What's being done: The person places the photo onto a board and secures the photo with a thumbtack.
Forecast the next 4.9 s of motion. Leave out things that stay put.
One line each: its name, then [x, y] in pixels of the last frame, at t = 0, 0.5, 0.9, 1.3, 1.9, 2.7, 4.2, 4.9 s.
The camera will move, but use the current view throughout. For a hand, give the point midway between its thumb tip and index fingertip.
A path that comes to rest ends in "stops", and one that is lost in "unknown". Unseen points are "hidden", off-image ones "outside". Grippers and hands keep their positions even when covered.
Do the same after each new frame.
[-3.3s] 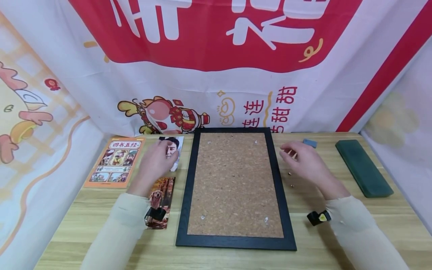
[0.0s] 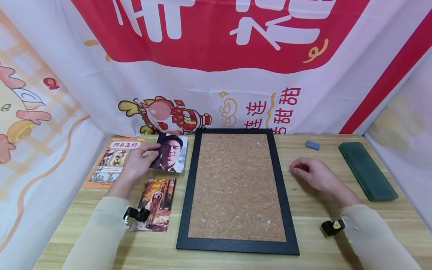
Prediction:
portrait photo of a man: [169, 153] [185, 150] [198, 149] [212, 151] [225, 153] [235, 153] stops
metal thumbtack: hidden [286, 165] [281, 160] [273, 158] [264, 158] [254, 153] [233, 137] [233, 137]
left hand: [156, 147] [172, 145] [183, 146] [197, 148] [212, 150] [222, 151] stops
right hand: [287, 169] [284, 165] [279, 162] [272, 159] [262, 157] [250, 151] [230, 135] [231, 135]

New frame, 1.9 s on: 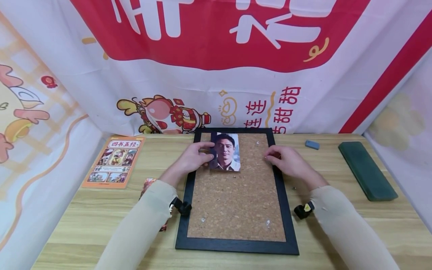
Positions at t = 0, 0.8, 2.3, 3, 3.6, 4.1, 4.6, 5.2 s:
portrait photo of a man: [225, 152] [234, 153] stops
metal thumbtack: [264, 157] [253, 152] [233, 136] stops
left hand: [211, 150] [222, 150] [222, 150] [223, 150] [223, 150] [222, 150] [220, 149] [205, 150]
right hand: [261, 156] [250, 150] [229, 134] [231, 135] [232, 137] [233, 137] [236, 138] [248, 142]

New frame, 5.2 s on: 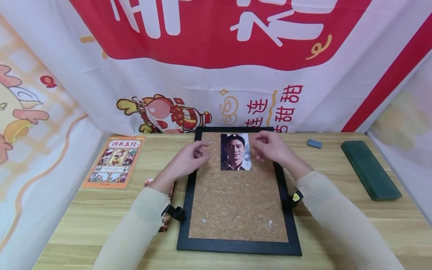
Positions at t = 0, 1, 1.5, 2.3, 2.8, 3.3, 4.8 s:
golden retriever photo: [164, 218] [164, 218] [164, 218] [154, 209] [152, 206] [156, 201] [214, 201]
metal thumbtack: hidden [297, 187] [297, 188] [295, 187] [296, 188] [297, 188] [278, 178]
left hand: [206, 150] [160, 176] [151, 188] [148, 191] [144, 188] [144, 181] [199, 185]
right hand: [249, 142] [282, 169] [292, 182] [291, 185] [294, 187] [296, 190] [275, 179]

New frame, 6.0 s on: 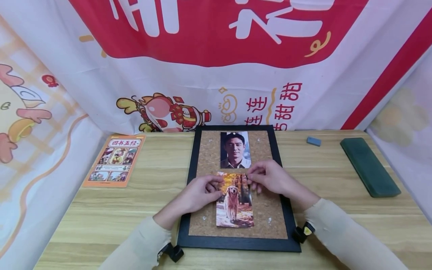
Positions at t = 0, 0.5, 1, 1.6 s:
metal thumbtack: [247, 175] [238, 173] [234, 173] [233, 173]
right hand: [244, 176] [235, 174] [231, 173] [231, 173]

